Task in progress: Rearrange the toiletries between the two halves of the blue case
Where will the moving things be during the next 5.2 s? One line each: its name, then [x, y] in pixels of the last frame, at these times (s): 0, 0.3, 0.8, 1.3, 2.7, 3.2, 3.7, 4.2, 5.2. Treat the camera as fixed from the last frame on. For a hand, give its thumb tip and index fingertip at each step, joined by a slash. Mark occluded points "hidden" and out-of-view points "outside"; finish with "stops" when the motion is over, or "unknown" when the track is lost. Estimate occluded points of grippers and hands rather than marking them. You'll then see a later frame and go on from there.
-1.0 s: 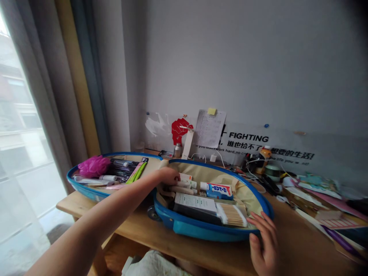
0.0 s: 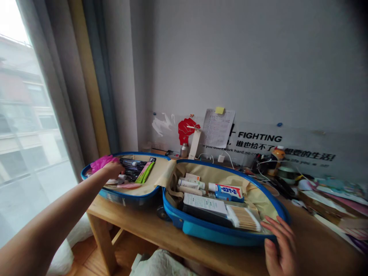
small white tube: [120, 177] [122, 176] [176, 161] [194, 181] stops
small white tube: [130, 163] [130, 163] [130, 163] [130, 163] hidden [157, 151] [192, 175] stops
left hand: [118, 178]/[122, 175] [118, 180]/[121, 177] [173, 163]/[176, 158] [190, 181]/[190, 178] unknown

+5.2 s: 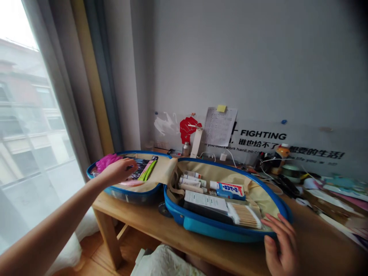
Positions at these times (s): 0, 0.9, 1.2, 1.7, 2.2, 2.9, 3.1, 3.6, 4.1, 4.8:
pink oval sponge: [132, 182] [166, 162] [192, 186] [206, 202] [203, 205] [197, 204] stops
green packaged toothbrush: [145, 170] [145, 170] [145, 170] [145, 170] [145, 170] [145, 170] [145, 170] [148, 168] [168, 176] [203, 192]
left hand: [137, 170]/[138, 171] [158, 164]/[163, 162] [195, 187]/[202, 184] [209, 211]/[207, 204] [200, 210]/[206, 210] [150, 170]/[146, 168] [148, 172]/[144, 170] [149, 175]/[143, 175] unknown

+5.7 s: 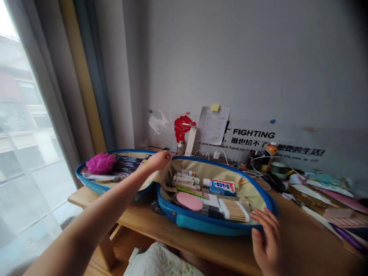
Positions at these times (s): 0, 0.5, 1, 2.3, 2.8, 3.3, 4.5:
green packaged toothbrush: [143, 167] [143, 167] [145, 166] [193, 193] stops
green packaged toothbrush: [145, 165] [145, 165] [145, 165] [145, 165] [143, 166] [142, 166] [196, 199]
left hand: [171, 159]/[169, 159] [145, 174]/[142, 172] [147, 172]/[143, 171] [174, 168]/[174, 167] unknown

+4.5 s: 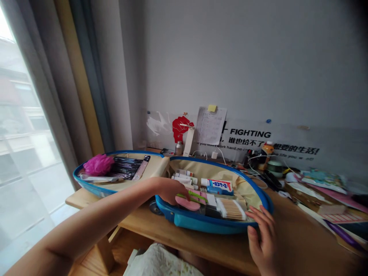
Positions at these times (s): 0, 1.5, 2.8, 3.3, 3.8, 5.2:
pink oval sponge: [188, 203] [192, 196] [188, 200] stops
green packaged toothbrush: [191, 198] hidden [200, 199] [200, 199] [200, 199] hidden
magenta bath pouf: [99, 165] [99, 165] [99, 165] [99, 165] [101, 164] [233, 186]
left hand: [174, 205]/[189, 202] [194, 199]/[195, 191] [126, 175]/[135, 164] unknown

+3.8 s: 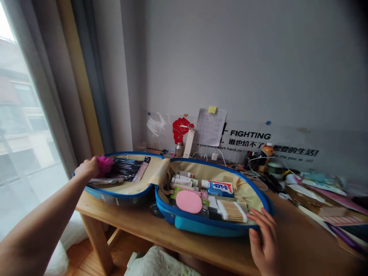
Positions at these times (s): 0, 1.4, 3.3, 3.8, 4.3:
magenta bath pouf: [102, 165] [235, 188] [231, 187] stops
white flat packet: [102, 181] [102, 181] [206, 173] [207, 181] [208, 187]
left hand: [105, 166]/[101, 161] [228, 191]/[235, 178] [201, 175]/[207, 173] unknown

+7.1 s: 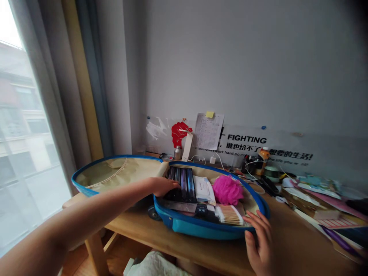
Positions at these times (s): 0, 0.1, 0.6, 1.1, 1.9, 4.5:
blue case: [168, 198] [168, 198] [168, 198] [168, 198] [168, 198] [216, 205]
dark toothbrush multipack: hidden [182, 188] [184, 190] [184, 190] [182, 189] [257, 184]
right hand: [247, 231]/[242, 218] [247, 231]/[243, 218] [247, 232]/[242, 218] [247, 231]/[242, 218] [246, 230]/[245, 225] [269, 187]/[266, 190]

